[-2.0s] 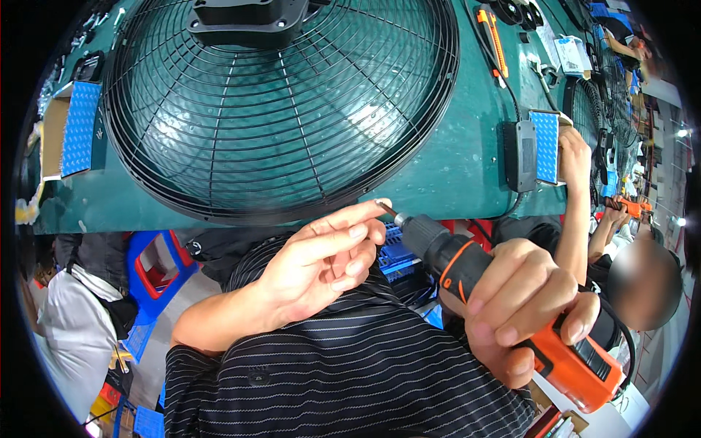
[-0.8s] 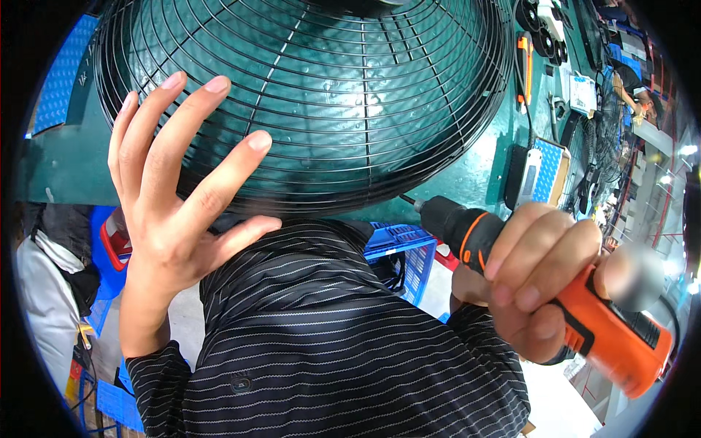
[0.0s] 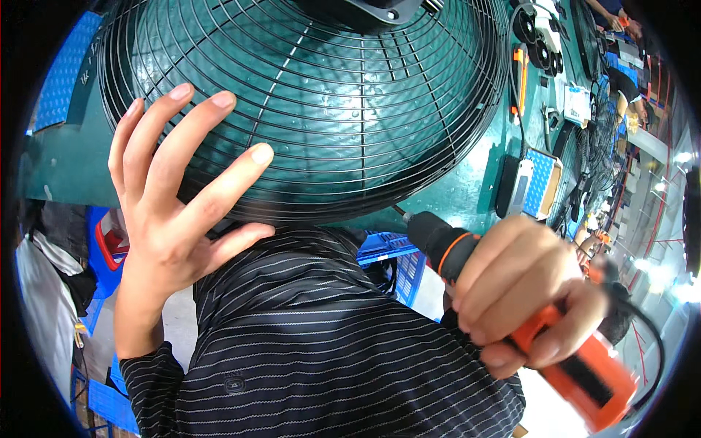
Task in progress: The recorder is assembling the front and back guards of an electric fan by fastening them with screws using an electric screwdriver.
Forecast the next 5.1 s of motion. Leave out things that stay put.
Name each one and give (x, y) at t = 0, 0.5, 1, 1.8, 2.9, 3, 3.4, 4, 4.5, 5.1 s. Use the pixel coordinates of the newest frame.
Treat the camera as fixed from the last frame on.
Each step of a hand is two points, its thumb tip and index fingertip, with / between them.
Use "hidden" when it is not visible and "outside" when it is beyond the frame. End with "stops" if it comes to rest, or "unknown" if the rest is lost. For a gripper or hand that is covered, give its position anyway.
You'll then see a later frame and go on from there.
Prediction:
black wire fan guard assembly: (312, 68) (312, 68) (324, 38) (368, 20) stops
orange and black electric screwdriver: (520, 309) (534, 313) (561, 290) (545, 259) (547, 388) (539, 404) (527, 397) (517, 341) (498, 339) (508, 311)
small silver screw: hidden hidden hidden hidden (312, 274) (316, 275) (325, 247) (338, 249) (348, 251) (354, 220)
left hand: (260, 227)/(249, 148) (243, 225)/(248, 150) (206, 200)/(242, 109) unknown
right hand: (481, 357)/(543, 356) (503, 363)/(510, 347) (566, 309)/(601, 279) (516, 228)/(550, 209) (560, 408)/(604, 373) (556, 422)/(605, 386) (542, 408)/(592, 384) (550, 368)/(583, 318) (514, 395)/(571, 353) (494, 382)/(573, 329)

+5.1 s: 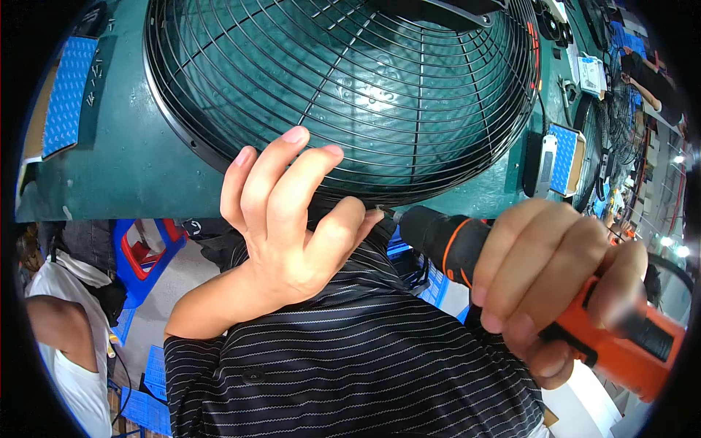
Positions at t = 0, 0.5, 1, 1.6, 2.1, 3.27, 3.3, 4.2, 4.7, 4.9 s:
black wire fan guard assembly: (356, 60) (356, 60) (356, 60) (359, 28) (377, 70) stops
orange and black electric screwdriver: (542, 296) (503, 344) (517, 351) (581, 254) (573, 243) (558, 341) (551, 345) (523, 338) (486, 366) (480, 365)
small silver screw: (378, 208) (341, 217) (353, 216) hidden hidden hidden hidden hidden hidden hidden
small silver screw: hidden hidden hidden hidden hidden hidden hidden (333, 271) (333, 252) (327, 243)
left hand: (370, 210)/(347, 202) (332, 210)/(331, 148) (329, 212)/(335, 155) (286, 216)/(300, 144) unknown
right hand: (528, 372)/(609, 313) (451, 391)/(496, 405) (464, 383)/(476, 399) (588, 244)/(601, 221) (582, 239)/(599, 209) (601, 393)/(639, 349) (597, 400)/(637, 353) (565, 403)/(622, 344) (467, 424)/(536, 418) (452, 426)/(520, 428)

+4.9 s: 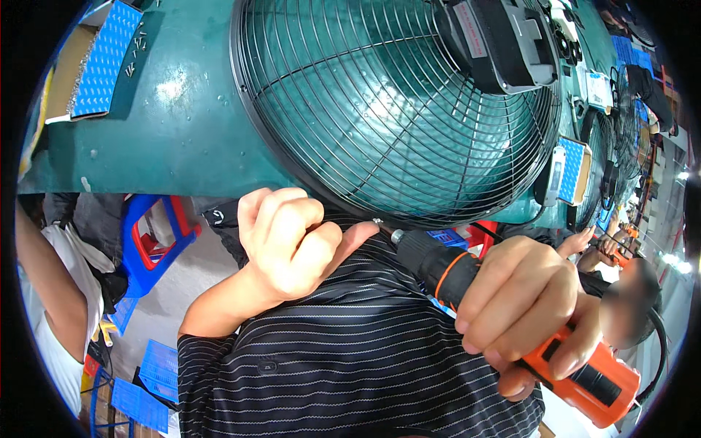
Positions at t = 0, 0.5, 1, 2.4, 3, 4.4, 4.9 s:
orange and black electric screwdriver: (517, 323) (511, 305) (486, 344) (611, 274) (603, 323) (288, 3) outside
small silver screw: (377, 221) (350, 219) (344, 223) hidden hidden hidden hidden
small silver screw: hidden hidden hidden hidden (319, 206) (301, 126) (304, 134)
left hand: (361, 228)/(329, 236) (339, 215)/(354, 143) (330, 221)/(360, 158) (90, 60)/(91, 47) (291, 266)/(273, 236) (239, 117)/(168, 89) (248, 124)/(188, 99)
right hand: (491, 393)/(562, 370) (493, 375)/(564, 334) (446, 380)/(473, 400) (618, 291)/(654, 242) unknown

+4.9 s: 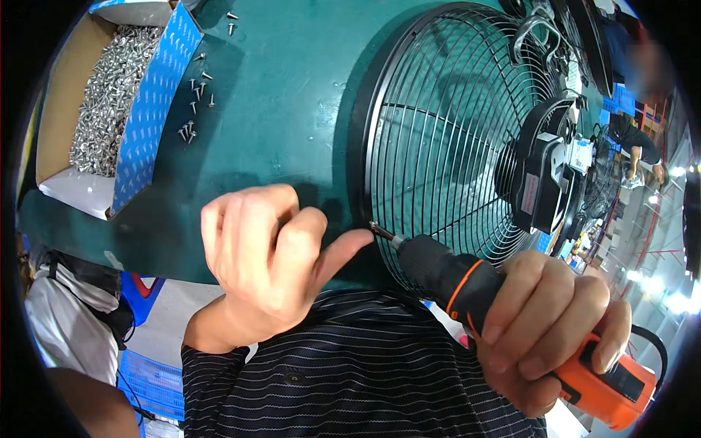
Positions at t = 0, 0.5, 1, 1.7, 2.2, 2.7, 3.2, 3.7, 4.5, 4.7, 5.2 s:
black wire fan guard assembly: (471, 151) (471, 151) (471, 151) (467, 156) (455, 146) (446, 161) stops
orange and black electric screwdriver: (528, 326) (509, 339) (564, 355) (540, 310) (535, 251) (570, 278) (556, 294) (541, 338) (518, 370) (516, 364) (496, 379)
small silver screw: hidden hidden hidden hidden hidden hidden hidden (388, 341) (391, 341) (393, 336) (401, 317)
left hand: (357, 239)/(313, 222) (368, 271)/(370, 253) (378, 273)/(378, 254) (456, 84)/(430, 3) (370, 160)/(297, 79) (77, 102)/(76, 58) (89, 76)/(87, 78) (384, 340)/(389, 339) (387, 342)/(390, 340) (389, 339)/(391, 336) (373, 293)/(358, 311)
right hand: (524, 410)/(606, 354) (502, 414)/(583, 386) (540, 412)/(625, 372) (552, 305)/(551, 288) (539, 242)/(530, 232) (577, 265)/(583, 260) (558, 280)/(569, 274) (566, 363)/(580, 336) (557, 392)/(575, 362) (556, 393)/(579, 359) (492, 421)/(536, 402)

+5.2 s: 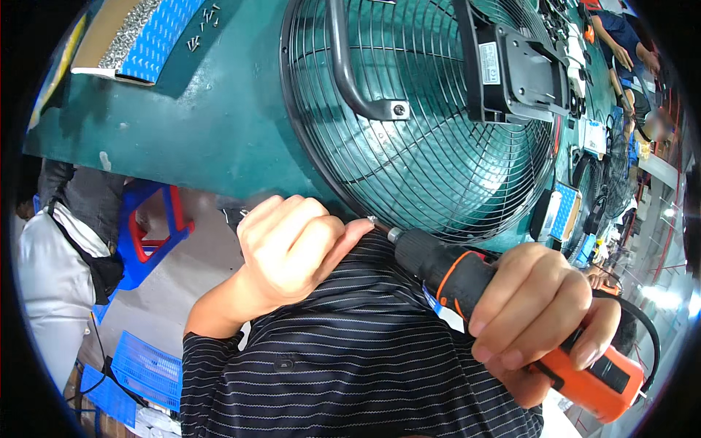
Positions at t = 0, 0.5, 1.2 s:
orange and black electric screwdriver: (515, 320) (499, 309) (494, 336)
small silver screw: (371, 219) (357, 210) (344, 215)
left hand: (356, 229)/(331, 237) (354, 233)/(325, 235) (320, 203)/(323, 153)
right hand: (510, 400)/(586, 352) (478, 410)/(570, 353) (436, 392)/(480, 401)

